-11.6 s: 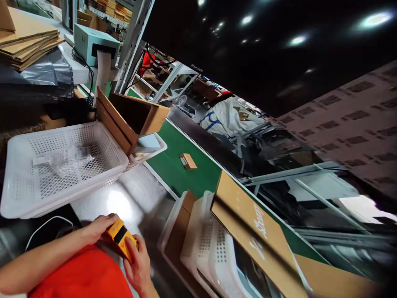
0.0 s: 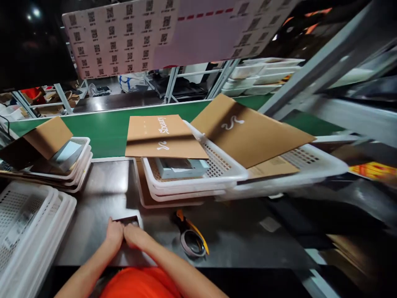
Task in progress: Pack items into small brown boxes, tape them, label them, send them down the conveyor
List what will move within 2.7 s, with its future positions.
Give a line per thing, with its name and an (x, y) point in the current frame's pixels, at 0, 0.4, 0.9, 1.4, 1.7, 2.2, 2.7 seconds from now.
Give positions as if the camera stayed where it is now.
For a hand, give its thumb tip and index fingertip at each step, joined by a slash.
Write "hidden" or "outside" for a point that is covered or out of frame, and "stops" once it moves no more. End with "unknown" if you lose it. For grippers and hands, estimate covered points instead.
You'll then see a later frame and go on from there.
yellow tape dispenser: (191, 236) (191, 236) (191, 236) (191, 236) (191, 236) (188, 235) (125, 231)
small brown cardboard box: (127, 225) (125, 228) (123, 226) (127, 224) (129, 225) (125, 233) hidden
left hand: (125, 226)/(126, 230) (121, 234)/(123, 233) (115, 222)/(116, 223) (129, 230)/(129, 225) (126, 225)/(128, 213) (117, 232)/(124, 226) unknown
right hand: (124, 240)/(126, 236) (131, 232)/(129, 228) (134, 232)/(133, 222) unknown

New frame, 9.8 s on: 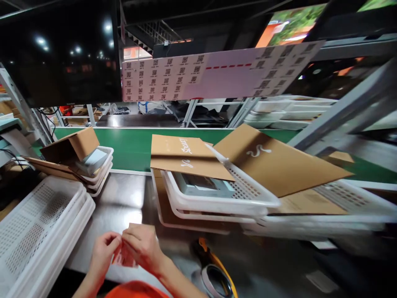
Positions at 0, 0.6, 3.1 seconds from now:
white shipping label: (124, 253) (130, 259) (139, 233)
right hand: (124, 238)/(120, 240) (141, 267)/(138, 268) (138, 243)/(139, 223)

